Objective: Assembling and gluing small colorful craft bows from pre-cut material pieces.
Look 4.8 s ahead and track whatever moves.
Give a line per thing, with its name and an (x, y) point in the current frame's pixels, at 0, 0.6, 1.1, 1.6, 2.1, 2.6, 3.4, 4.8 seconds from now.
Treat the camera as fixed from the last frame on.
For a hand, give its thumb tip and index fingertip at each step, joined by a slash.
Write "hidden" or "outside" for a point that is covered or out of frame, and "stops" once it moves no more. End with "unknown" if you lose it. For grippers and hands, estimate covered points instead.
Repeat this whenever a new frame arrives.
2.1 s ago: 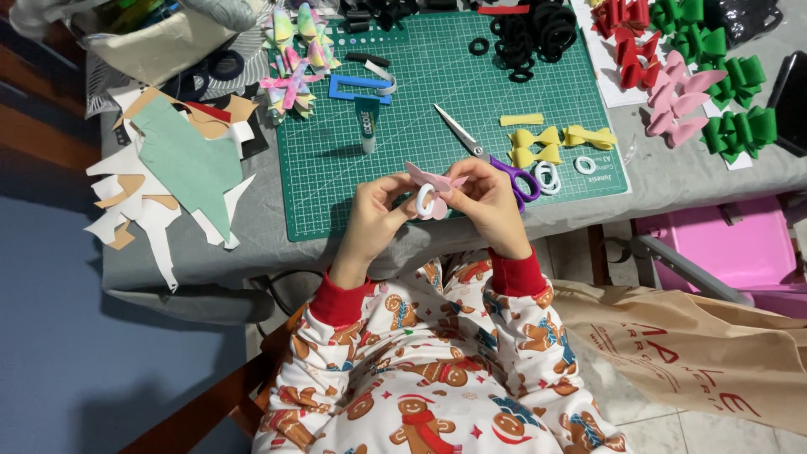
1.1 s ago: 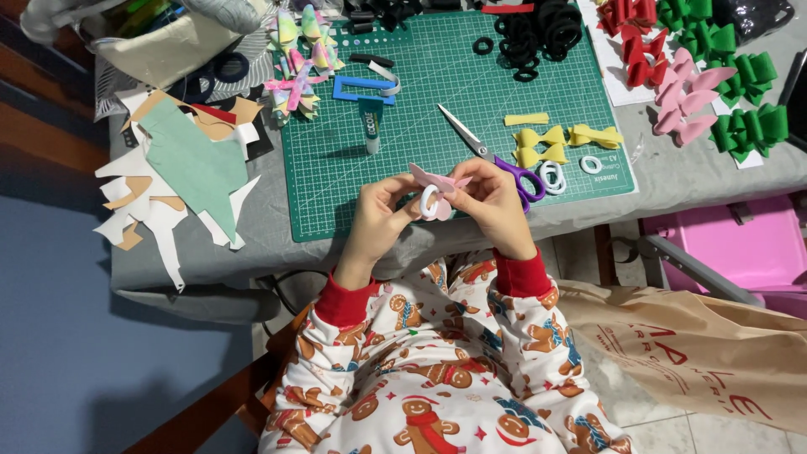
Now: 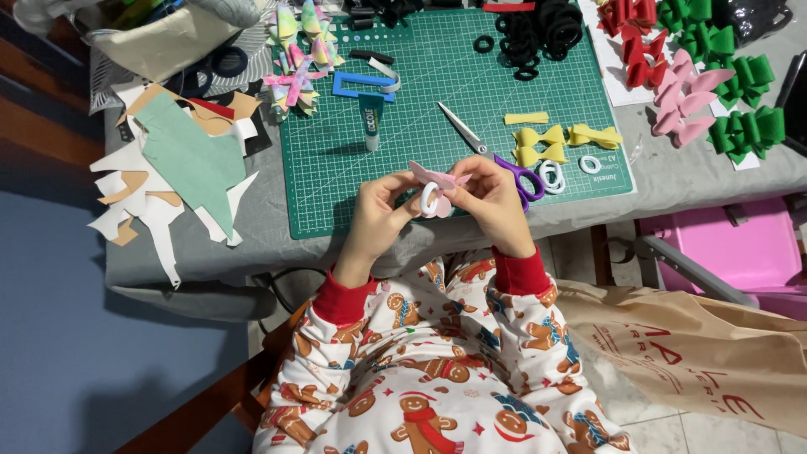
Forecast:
pink bow with white hair tie: (435, 189) (432, 186) (431, 199) (436, 209) (455, 247) (459, 273) (461, 278) (448, 209)
left hand: (429, 197)/(433, 182) (426, 195)/(430, 180) (430, 204)/(431, 192) (432, 213)/(425, 199) (445, 241)/(438, 233) (449, 274)/(448, 269) (447, 275)/(451, 270) (435, 214)/(426, 206)
right hand: (446, 190)/(451, 179) (447, 188)/(452, 177) (444, 196)/(457, 176) (452, 224)/(452, 203) (464, 233)/(467, 225) (457, 259)/(467, 249) (453, 260)/(465, 257) (453, 214)/(466, 188)

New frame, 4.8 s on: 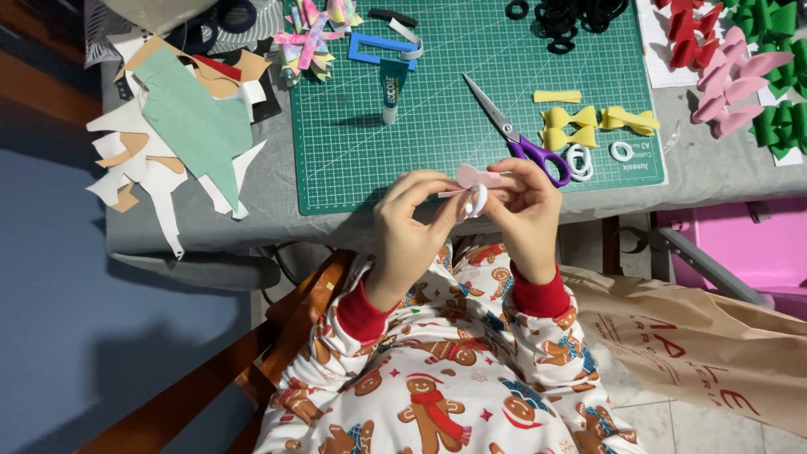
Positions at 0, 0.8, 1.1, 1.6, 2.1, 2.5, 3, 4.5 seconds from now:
pink bow with white hair tie: (475, 189) (476, 183) (481, 173) (484, 167) (487, 171) (477, 178) (459, 181) (455, 203)
left hand: (462, 194)/(454, 184) (468, 201)/(459, 193) (473, 208)/(469, 192) (492, 231)/(473, 189) (491, 218)/(475, 183) (467, 185)/(456, 167) (462, 186)/(459, 177) (459, 206)/(470, 190)
right hand: (479, 195)/(496, 167) (476, 189)/(512, 174) (486, 185)/(520, 169) (481, 197)/(518, 153) (487, 186)/(517, 155) (488, 190)/(511, 162) (478, 188)/(507, 168) (493, 199)/(517, 184)

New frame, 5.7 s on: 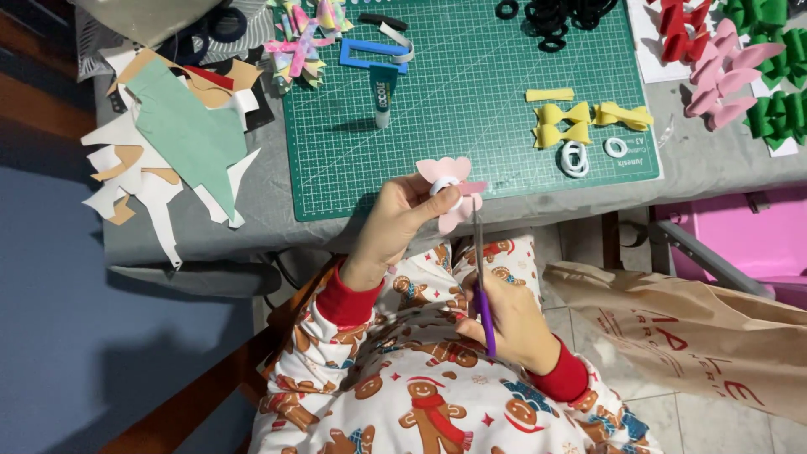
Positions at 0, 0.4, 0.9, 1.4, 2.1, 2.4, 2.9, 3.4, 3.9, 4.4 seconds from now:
pink bow with white hair tie: (450, 192) (454, 194) (454, 190) (455, 190) (446, 180) (437, 186) (423, 203) (426, 213) (435, 219) (433, 219)
purple-handled scissors: (480, 275) (476, 255) (469, 232) (471, 232) (494, 201) (518, 166) (496, 150) stops
left hand: (453, 194)/(463, 180) (456, 198)/(465, 184) (459, 197)/(465, 190) (461, 196)/(465, 192) (451, 181)/(461, 169) (440, 188)/(451, 176) (427, 205)/(435, 196) (434, 216)/(440, 205) (451, 236)/(448, 210) (449, 234)/(447, 220)
right hand: (455, 323)/(473, 292) (447, 298)/(464, 272) (439, 270)/(458, 253) (441, 266)/(462, 255) (465, 231)/(481, 229) (491, 203)/(515, 159) (505, 182)/(499, 155) (465, 203)/(465, 194) (460, 223)/(469, 213) (458, 227)/(465, 214)

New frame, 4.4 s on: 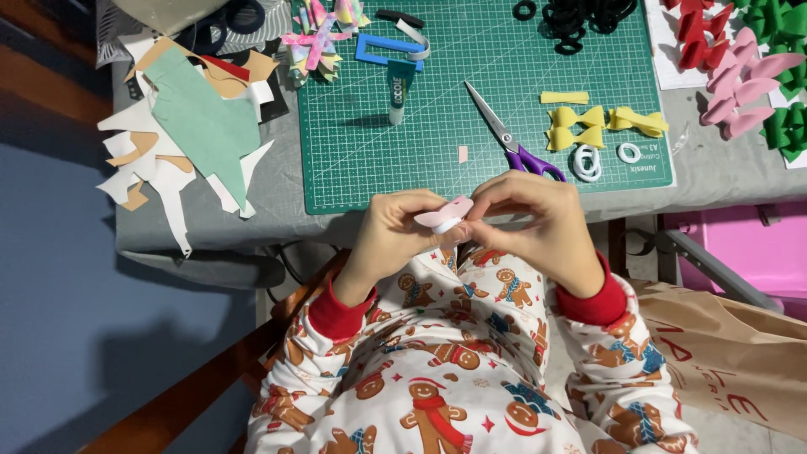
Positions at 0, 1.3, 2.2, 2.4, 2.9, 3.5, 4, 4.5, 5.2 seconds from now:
pink bow with white hair tie: (446, 217) (426, 218) (437, 211) (440, 208) (448, 210) (456, 209) (454, 207) (454, 206) (438, 196)
purple-handled scissors: (514, 148) (514, 148) (523, 158) (545, 211) (479, 257) (480, 246) (478, 242) (478, 244) (492, 224)
left hand: (461, 233)/(460, 219) (443, 233)/(442, 208) (444, 215)/(449, 208) (447, 214)/(452, 201) (453, 223)/(462, 204) (465, 216)/(471, 201) (466, 214)/(470, 203) (465, 214)/(466, 205) (446, 201)/(449, 187)
right hand: (471, 226)/(479, 214) (451, 225)/(457, 214) (538, 201)/(547, 156) (509, 245)/(531, 226) (456, 306)/(468, 264) (455, 290)/(470, 258) (453, 288)/(469, 258) (450, 285)/(471, 263) (473, 260)/(483, 255)

